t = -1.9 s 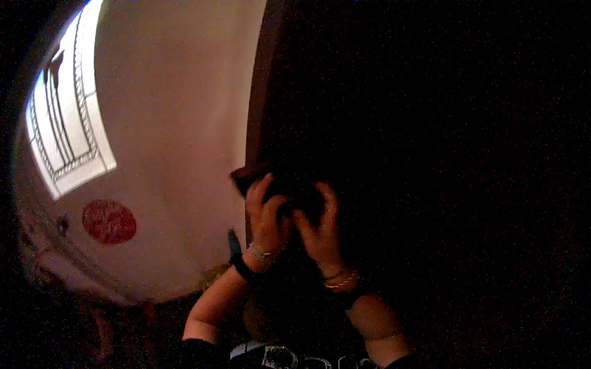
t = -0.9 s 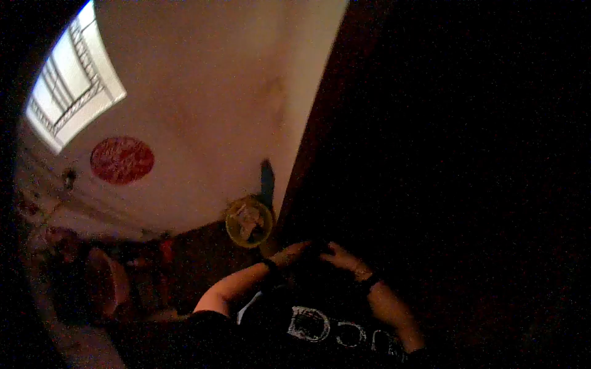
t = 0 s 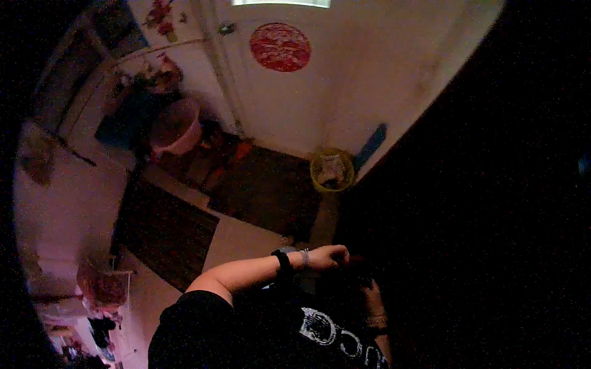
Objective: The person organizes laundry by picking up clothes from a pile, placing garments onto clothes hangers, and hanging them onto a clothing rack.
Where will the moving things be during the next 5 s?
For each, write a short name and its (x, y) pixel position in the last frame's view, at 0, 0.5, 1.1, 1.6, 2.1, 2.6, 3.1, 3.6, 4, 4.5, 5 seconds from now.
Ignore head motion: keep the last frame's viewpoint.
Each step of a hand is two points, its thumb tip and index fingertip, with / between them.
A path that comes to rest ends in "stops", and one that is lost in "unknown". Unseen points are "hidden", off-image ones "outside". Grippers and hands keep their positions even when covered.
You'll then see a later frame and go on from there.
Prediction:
dark brown cloth: (356, 275) (319, 252) (206, 210) (191, 203) (127, 257) (91, 277) (75, 250) (84, 224) (101, 215) (102, 183) (135, 116)
left hand: (337, 268)/(346, 260) (286, 240)/(290, 228) (185, 230)/(184, 216) (183, 233)/(178, 220) (131, 282)/(128, 272) (103, 288)/(94, 280) (75, 259)/(75, 253) (78, 231)/(78, 227) (67, 245)/(70, 242) (67, 241)/(69, 238) (76, 230)/(78, 229)
right hand: (358, 285)/(356, 278) (335, 255)/(335, 241) (214, 194)/(210, 188) (192, 183)/(188, 183) (121, 240)/(122, 239) (81, 277)/(86, 273) (73, 244)/(74, 243) (87, 220)/(90, 221) (97, 205)/(99, 203) (102, 189)/(103, 179) (133, 116)/(138, 108)

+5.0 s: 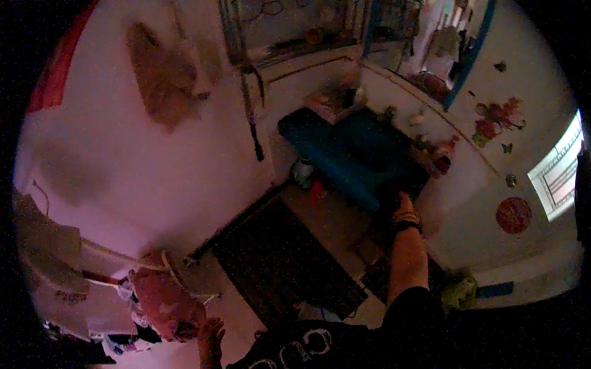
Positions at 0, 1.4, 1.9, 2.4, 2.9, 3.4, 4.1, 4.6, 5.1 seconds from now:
left hand: (211, 325)/(210, 318) outside outside outside (96, 363)/(97, 360) unknown
right hand: (391, 198)/(397, 188) (67, 330)/(71, 333) unknown

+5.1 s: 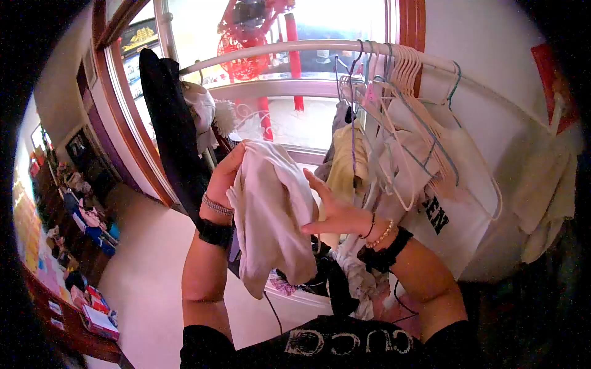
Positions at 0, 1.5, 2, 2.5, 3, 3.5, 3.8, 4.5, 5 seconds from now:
pale pink garment: (272, 214) (334, 241) (340, 243) (338, 254) (334, 263) (342, 254) (342, 241) (335, 246) (335, 261)
left hand: (242, 143)/(268, 144) (281, 207)/(297, 207) (307, 244)/(303, 227) (319, 248)/(325, 241) (333, 250)/(334, 245) (286, 248)/(288, 247) (282, 215)/(288, 213) (295, 220)/(298, 213) (262, 248)/(271, 246)
right hand: (305, 230)/(309, 170) (385, 219)/(367, 222) (365, 218)/(351, 217) (360, 242)/(358, 246) (351, 250)/(350, 244) (393, 223)/(390, 219) (410, 224)/(408, 222) (403, 238)/(403, 233) (398, 241)/(397, 237)

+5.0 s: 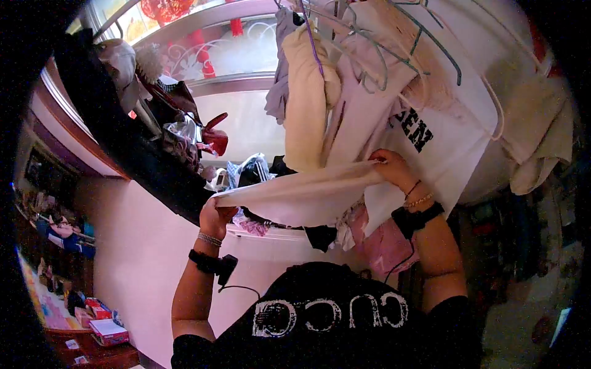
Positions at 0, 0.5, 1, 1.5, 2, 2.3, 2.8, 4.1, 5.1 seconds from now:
pale pink garment: (300, 194) (311, 168) (336, 237) (331, 254) (328, 231) (283, 174) (256, 163) (254, 141) (181, 176)
purple clothes hanger: (311, 37) (311, 37) (311, 37) (311, 37) (311, 37) (311, 37) (311, 37) (311, 37) outside
left hand: (213, 195)/(223, 191) (217, 181)/(221, 165) (284, 220)/(289, 224) (272, 232)/(270, 218) (256, 199)/(263, 183) (220, 154)/(228, 139) (209, 142)/(213, 135) (206, 126)/(204, 125) (173, 157)/(180, 143)
right hand: (373, 162)/(370, 158) (418, 144)/(399, 140) (389, 237)/(381, 218) (395, 234)/(390, 222) (410, 220)/(412, 198) (361, 186)/(363, 163) (327, 174)/(332, 159) (321, 126)/(322, 120) (276, 22)/(283, 9)

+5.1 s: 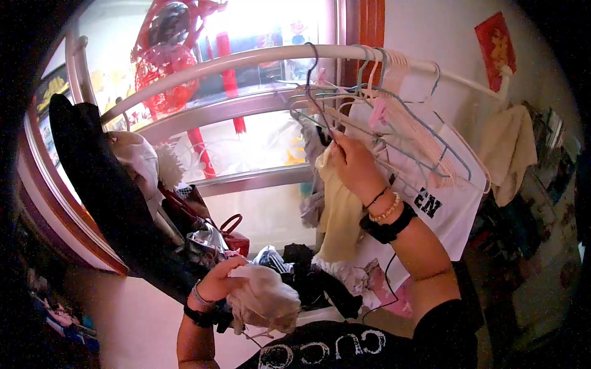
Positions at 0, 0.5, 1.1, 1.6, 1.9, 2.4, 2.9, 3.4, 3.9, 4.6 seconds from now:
pale pink garment: (263, 297) (212, 257) (280, 135) (254, 137) (287, 154) (288, 114) (270, 153) (292, 152) (274, 139) (262, 154)
purple clothes hanger: (321, 115) (301, 115) (305, 98) (300, 112) (302, 111) (308, 110) (300, 114) (307, 111) (303, 112) (300, 111)
left hand: (246, 280)/(250, 266) (208, 217)/(213, 200) (263, 81)/(265, 74) (258, 107)/(255, 98) (303, 119)/(302, 114) (321, 98)/(320, 96) (260, 134)/(262, 118) (295, 154)/(293, 122) (282, 122)/(272, 107) (281, 122)/(276, 125)
right hand: (335, 146)/(336, 131) (334, 148)/(328, 135) (336, 147)/(330, 138) (333, 149)/(327, 135) (341, 147)/(330, 132) (347, 146)/(336, 131) (340, 146)/(329, 136) (344, 145)/(334, 135) (337, 149)/(327, 138) (338, 147)/(329, 138)

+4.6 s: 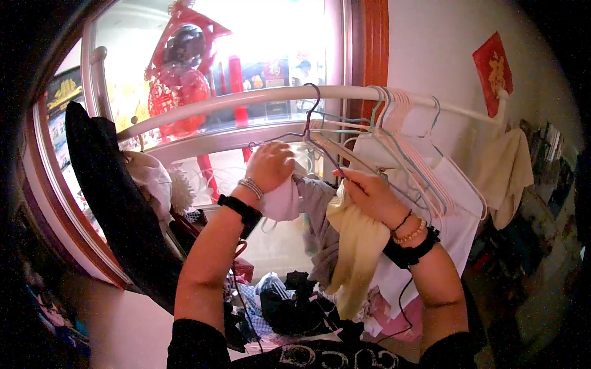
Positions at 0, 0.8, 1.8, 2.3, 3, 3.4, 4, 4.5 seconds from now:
pale pink garment: (280, 192) (273, 181) (273, 181) (273, 181) (273, 181) (273, 181) (246, 179) (263, 171)
yellow knit garment: (356, 247) (356, 247) (356, 247) (342, 245) (332, 233) (344, 237) (336, 241) (336, 241)
gray garment: (319, 226) (318, 216) (313, 201) (303, 208) stops
left hand: (292, 158)/(287, 160) (315, 210)/(304, 204) (309, 179)/(296, 167) (331, 223)/(325, 214) (335, 166)/(337, 157) (335, 183)/(335, 180) (285, 161)/(287, 156) (303, 169)/(301, 172)
right hand: (345, 184)/(337, 175) (344, 185)/(335, 176) (350, 184)/(340, 177) (344, 185)/(336, 177) (351, 184)/(346, 170) (365, 209)/(368, 194) (365, 221)/(370, 207) (355, 235)/(361, 219)

